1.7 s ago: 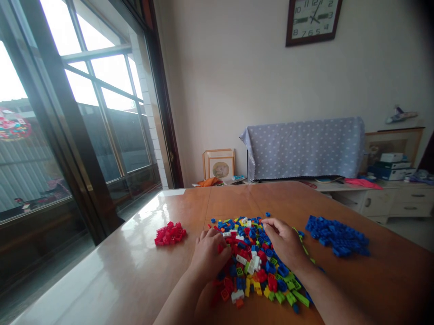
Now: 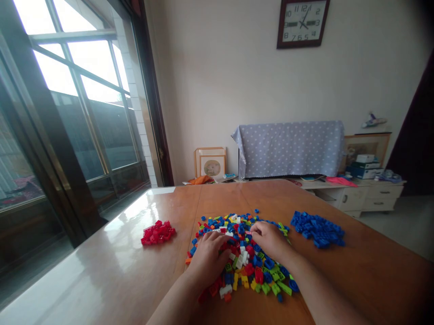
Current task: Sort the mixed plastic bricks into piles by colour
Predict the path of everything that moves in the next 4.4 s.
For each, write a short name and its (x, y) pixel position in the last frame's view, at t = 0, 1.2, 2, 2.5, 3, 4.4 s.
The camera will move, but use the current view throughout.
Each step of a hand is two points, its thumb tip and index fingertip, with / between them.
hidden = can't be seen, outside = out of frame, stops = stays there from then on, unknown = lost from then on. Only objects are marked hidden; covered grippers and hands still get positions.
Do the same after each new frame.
long red brick: hidden hidden (206, 215) (209, 208) (213, 207) (215, 205)
left hand: (229, 251)/(234, 241) (227, 244)/(229, 248) (205, 221)/(202, 226) (209, 211)/(205, 216) (212, 208)/(207, 211) (218, 218)/(216, 219)
right hand: (256, 233)/(253, 237) (240, 240)/(239, 242) (254, 218)/(249, 218) (275, 218)/(271, 218) (276, 221)/(272, 220) (271, 225)/(267, 226)

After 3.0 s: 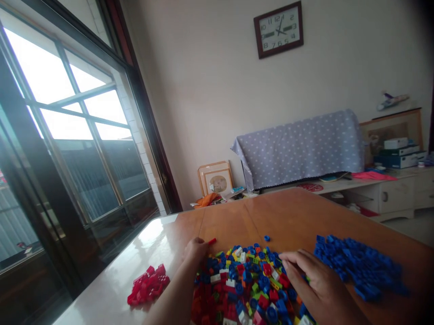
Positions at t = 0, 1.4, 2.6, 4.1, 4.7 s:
left hand: (212, 243)/(207, 246) (219, 257)/(218, 257) (254, 262)/(258, 257) (277, 236)/(282, 250) (281, 246)/(285, 259)
right hand: (288, 268)/(282, 264) (283, 275)/(277, 273) outside/(262, 285) (303, 243)/(299, 234) (311, 234)/(307, 233)

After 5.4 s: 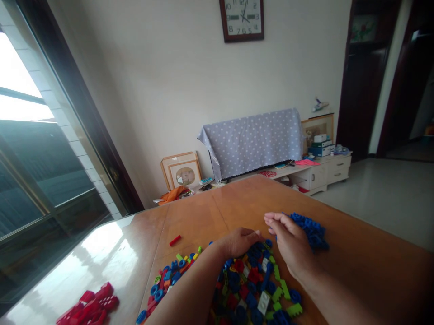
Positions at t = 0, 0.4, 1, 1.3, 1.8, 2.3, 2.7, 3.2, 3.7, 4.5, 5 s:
left hand: (263, 235)/(266, 243) (263, 240)/(266, 248) (227, 210)/(236, 219) (164, 238)/(180, 241) (140, 281)/(155, 277) (151, 290)/(168, 294) (148, 290)/(166, 289) (144, 281)/(161, 278) (152, 284)/(161, 287) (158, 293)/(167, 286) (158, 294)/(166, 290)
right hand: (271, 218)/(267, 216) (268, 220)/(264, 219) (266, 225)/(262, 223) (263, 229)/(261, 227) (263, 237)/(260, 233) (263, 242)/(261, 235) (266, 237)/(264, 227) (281, 243)/(277, 242) (278, 267)/(275, 266) (274, 266)/(271, 267) (230, 255)/(229, 255)

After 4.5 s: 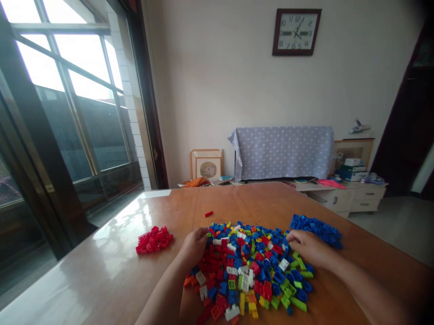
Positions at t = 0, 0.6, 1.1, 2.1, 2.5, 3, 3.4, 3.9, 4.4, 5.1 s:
long red brick: (209, 214) (209, 214) (227, 214) (269, 215) (266, 215) (260, 215) stops
left hand: (207, 235)/(210, 235) (206, 237)/(209, 238) (208, 234)/(209, 243) (213, 231)/(212, 241) (208, 236)/(211, 237) (204, 246)/(210, 242) (199, 243)/(205, 238) (194, 243)/(200, 239) (196, 244)/(201, 241) (203, 238)/(204, 237)
right hand: (292, 244)/(288, 246) (260, 227)/(257, 228) unknown

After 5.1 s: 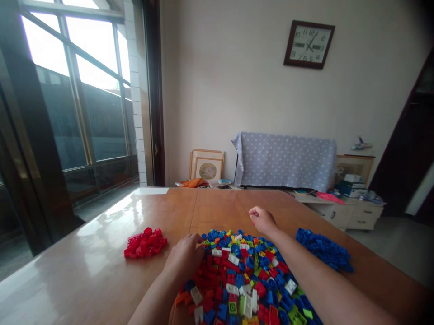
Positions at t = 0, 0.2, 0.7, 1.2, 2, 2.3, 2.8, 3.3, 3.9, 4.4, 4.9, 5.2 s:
right hand: (252, 216)/(249, 215) (267, 220)/(262, 216) (268, 221)/(269, 219) (269, 230)/(268, 229) (273, 235)/(270, 228) (269, 233)/(266, 225) (267, 234)/(266, 230) (268, 230)/(265, 225) (262, 232)/(259, 227) (266, 250)/(260, 247) (259, 261)/(257, 255) (259, 260)/(256, 255)

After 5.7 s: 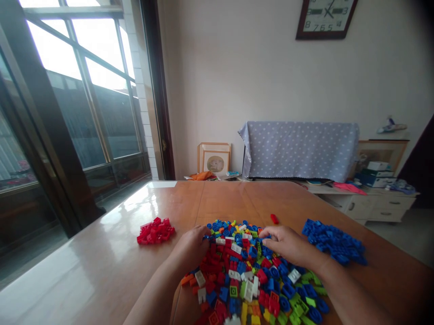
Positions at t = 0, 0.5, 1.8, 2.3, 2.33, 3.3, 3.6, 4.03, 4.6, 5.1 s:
left hand: (205, 242)/(212, 236) (207, 239)/(214, 233) (219, 240)/(218, 243) (218, 240)/(218, 243) (218, 240)/(218, 242) (216, 243)/(219, 242) (227, 260)/(230, 243) (218, 253)/(221, 248) (220, 237)/(224, 238) (224, 235)/(227, 235)
right hand: (264, 243)/(262, 243) (269, 248)/(267, 248) (319, 277)/(309, 257) (323, 290)/(303, 254) (323, 289)/(304, 255) (282, 244)/(273, 236) (249, 254)/(242, 239) (267, 252)/(263, 249) (263, 241)/(262, 250) (268, 239)/(261, 240)

